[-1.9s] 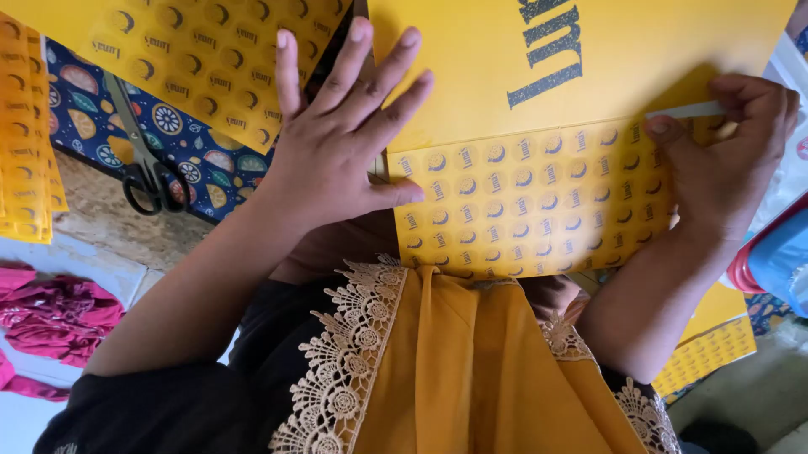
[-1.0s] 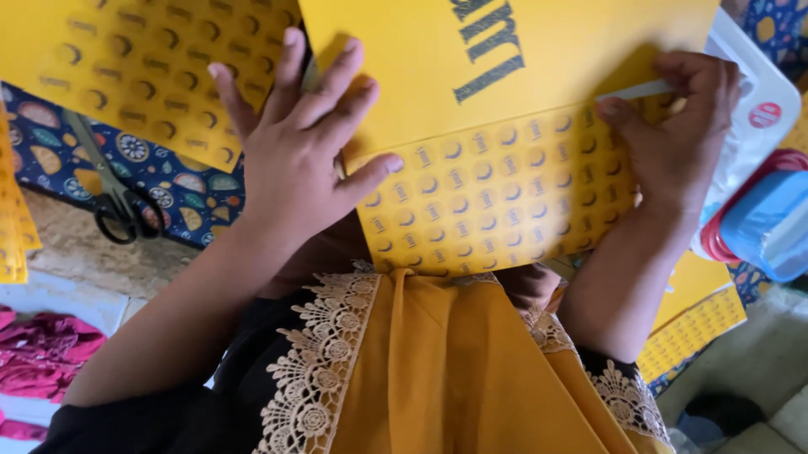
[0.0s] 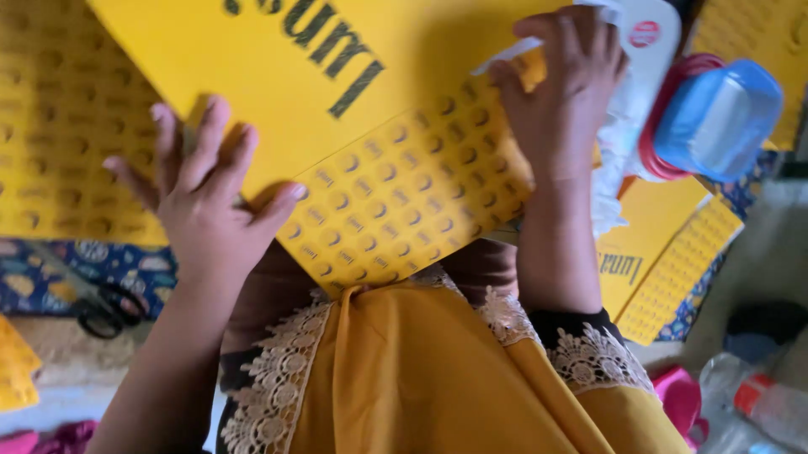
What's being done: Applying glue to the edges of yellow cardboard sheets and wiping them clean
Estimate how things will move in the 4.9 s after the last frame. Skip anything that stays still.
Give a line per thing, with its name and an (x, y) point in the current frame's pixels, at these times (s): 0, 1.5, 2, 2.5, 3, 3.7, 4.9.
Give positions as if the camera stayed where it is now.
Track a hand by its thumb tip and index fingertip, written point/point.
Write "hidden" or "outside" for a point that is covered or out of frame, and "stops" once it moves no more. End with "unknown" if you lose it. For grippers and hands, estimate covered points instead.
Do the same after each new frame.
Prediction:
yellow Luna's cardboard sheet: (366, 113) (368, 123) (371, 124) (368, 120) (378, 125) (371, 112) (413, 108)
crumpled white tissue: (609, 189) (609, 189) (609, 189) (609, 189) (626, 187) (357, 148) (376, 183)
small white tissue scrap: hidden (643, 109) (362, 149) hidden hidden hidden hidden
left hand: (308, 186)/(248, 119) (302, 169)/(261, 120) (301, 168)/(263, 126) (300, 168)/(266, 126) (306, 165)/(268, 125) (302, 171)/(262, 127) (397, 87)/(434, 62)
right hand: (496, 68)/(522, 30) (626, 101)/(637, 104) (395, 169)/(378, 164) (612, 107)/(654, 63) (626, 180)/(664, 178) (340, 228)/(349, 147) (369, 238)/(363, 180)

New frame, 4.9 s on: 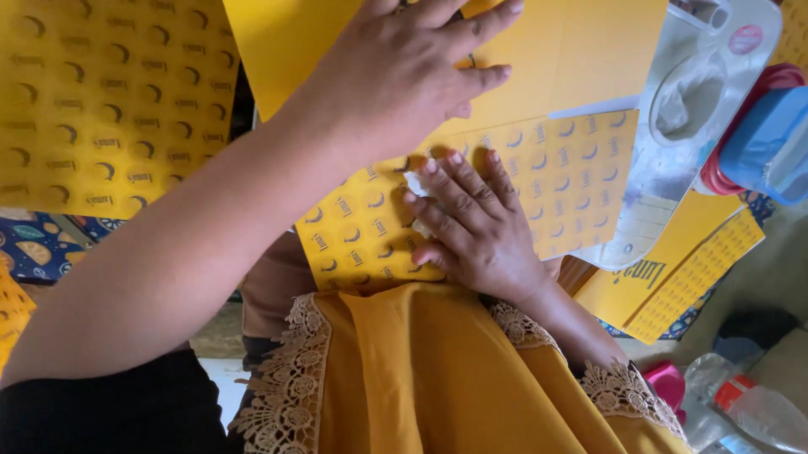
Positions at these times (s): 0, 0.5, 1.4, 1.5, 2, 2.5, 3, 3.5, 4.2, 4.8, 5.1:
yellow Luna's cardboard sheet: (473, 120) (474, 111) (476, 103) (471, 105) (473, 108) (474, 100) (476, 105) (472, 101) (457, 111) stops
crumpled white tissue: (420, 195) (412, 189) (392, 207) (347, 209) (337, 216) (443, 166) (471, 162) (475, 164) (569, 128) (509, 120) (578, 126)
left hand: (458, 94)/(503, 69) (457, 87)/(494, 63) (459, 98)/(496, 60) (458, 101)/(494, 64) (458, 92)/(490, 64) (460, 94)/(494, 57) (462, 83)/(489, 50) (432, 156)/(489, 49) (428, 162)/(490, 52) stops
right hand: (409, 255)/(408, 193) (411, 247)/(403, 196) (394, 244)/(385, 196) (354, 257)/(337, 205) (348, 255)/(329, 204) (425, 207)/(429, 154) (442, 202)/(448, 149) (442, 207)/(450, 149) (542, 161)/(562, 106) (484, 114)/(488, 119) (565, 104)/(570, 104)

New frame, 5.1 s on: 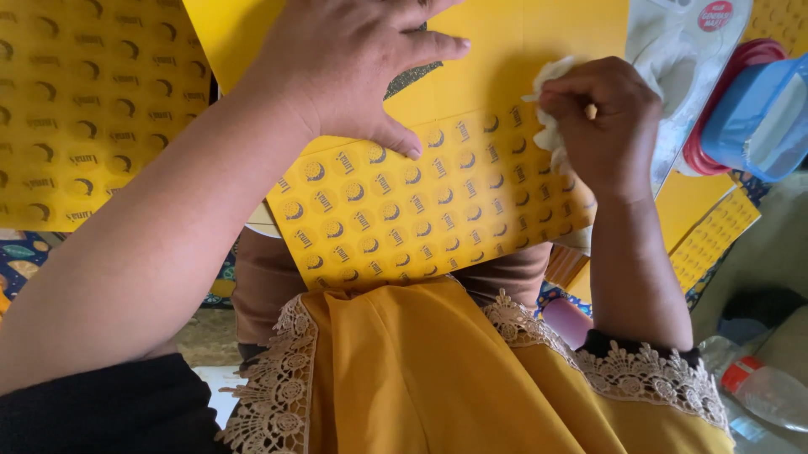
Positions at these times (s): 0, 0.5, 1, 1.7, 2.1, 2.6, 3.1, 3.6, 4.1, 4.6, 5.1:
yellow Luna's cardboard sheet: (436, 103) (433, 103) (433, 105) (432, 103) (431, 103) (436, 100) (441, 103) (439, 82) (424, 94) stops
crumpled white tissue: (550, 111) (551, 96) (543, 206) (543, 206) (543, 206) (506, 159) (528, 110) (460, 117) (454, 124) (517, 86) (453, 99)
small white tissue scrap: hidden hidden (576, 146) (458, 123) (661, 81) hidden hidden hidden hidden hidden hidden
right hand: (544, 91)/(548, 90) (554, 100)/(594, 60) (578, 142)/(576, 137) (466, 117)/(462, 119) (681, 93)/(696, 81) (487, 159)/(489, 139) (515, 107)/(510, 105) (449, 128)/(432, 116) (455, 175)/(434, 144) (536, 107)/(518, 95) (486, 138)/(452, 120)

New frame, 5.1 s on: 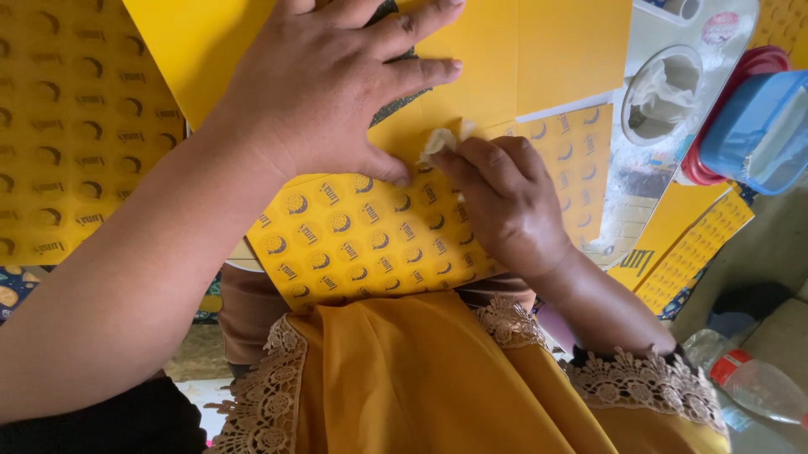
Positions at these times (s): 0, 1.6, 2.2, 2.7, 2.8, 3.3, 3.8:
yellow Luna's cardboard sheet: (407, 120) (425, 106) (434, 114) (442, 112) (441, 108) (443, 101) (431, 110)
crumpled white tissue: (442, 143) (108, 249) (247, 204) (373, 176) (387, 172) (165, 231) (232, 227)
left hand: (398, 174)/(451, 62) (234, 15)/(253, 26) (299, 125)/(307, 125) (282, 132)/(289, 131) (274, 132)/(282, 131) (232, 130)/(243, 129) (281, 118)/(286, 119)
right hand: (478, 166)/(442, 149) (279, 216)/(246, 207) (324, 211)/(301, 190) (435, 187)/(418, 170) (450, 179)/(435, 165) (310, 213)/(289, 197) (316, 215)/(300, 195)

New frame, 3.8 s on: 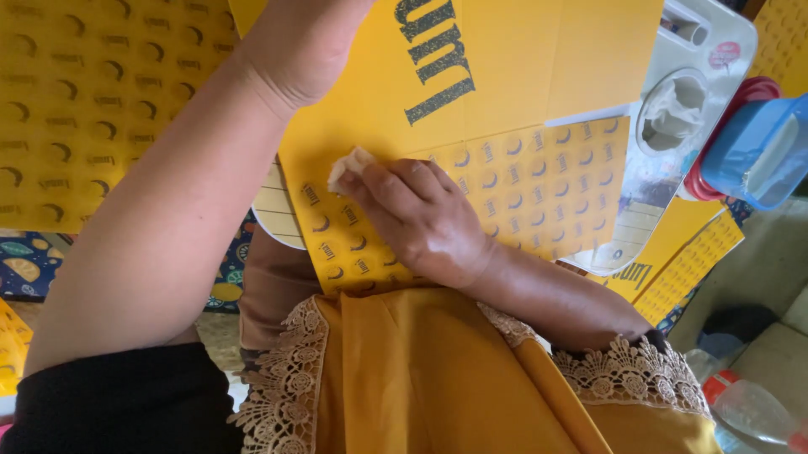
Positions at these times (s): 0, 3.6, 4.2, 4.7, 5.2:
yellow Luna's cardboard sheet: (461, 113) hidden (443, 122) (441, 128) (449, 121)
crumpled white tissue: (348, 169) (447, 157) (320, 201) (301, 275) (307, 265)
right hand: (363, 195)/(349, 177) (475, 173)/(444, 164) (358, 199)/(320, 203) (342, 270)/(299, 273) (330, 258)/(312, 256)

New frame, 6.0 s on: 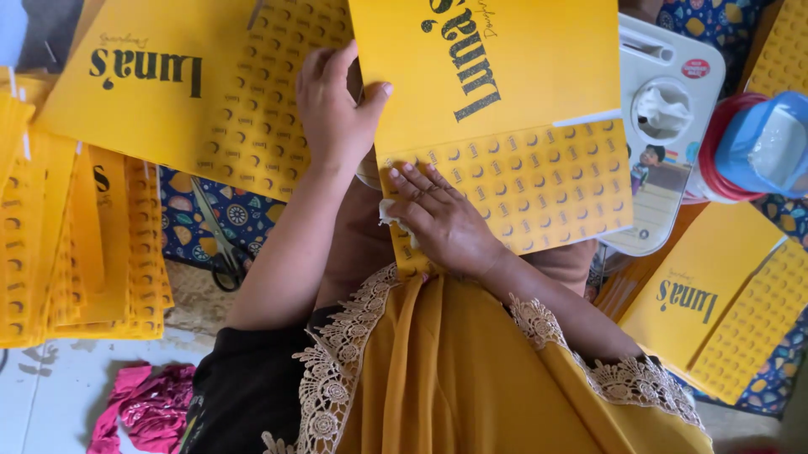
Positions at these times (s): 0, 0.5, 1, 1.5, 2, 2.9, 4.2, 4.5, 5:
yellow Luna's cardboard sheet: (495, 111) (509, 139) (507, 144) (508, 146) (507, 147) (509, 147) (509, 146) (509, 146) (499, 143)
crumpled white tissue: (391, 216) (405, 230) (407, 233) (409, 236) (411, 238) (409, 236) (410, 236) (410, 234) (431, 194)
left hand: (382, 83)/(355, 49) (405, 133)/(391, 126) (399, 148)/(388, 127) (407, 196)/(404, 143) (401, 189)/(398, 147) (404, 183)/(400, 146) (395, 185)/(398, 143) (398, 185)/(400, 145) (396, 176)/(396, 140)
right hand: (411, 207)/(389, 205) (411, 230)/(402, 225) (411, 233)/(404, 225) (413, 238)/(408, 232) (417, 237)/(410, 232) (416, 238)/(409, 231) (413, 239)/(405, 229) (414, 238)/(404, 229) (432, 204)/(432, 196)

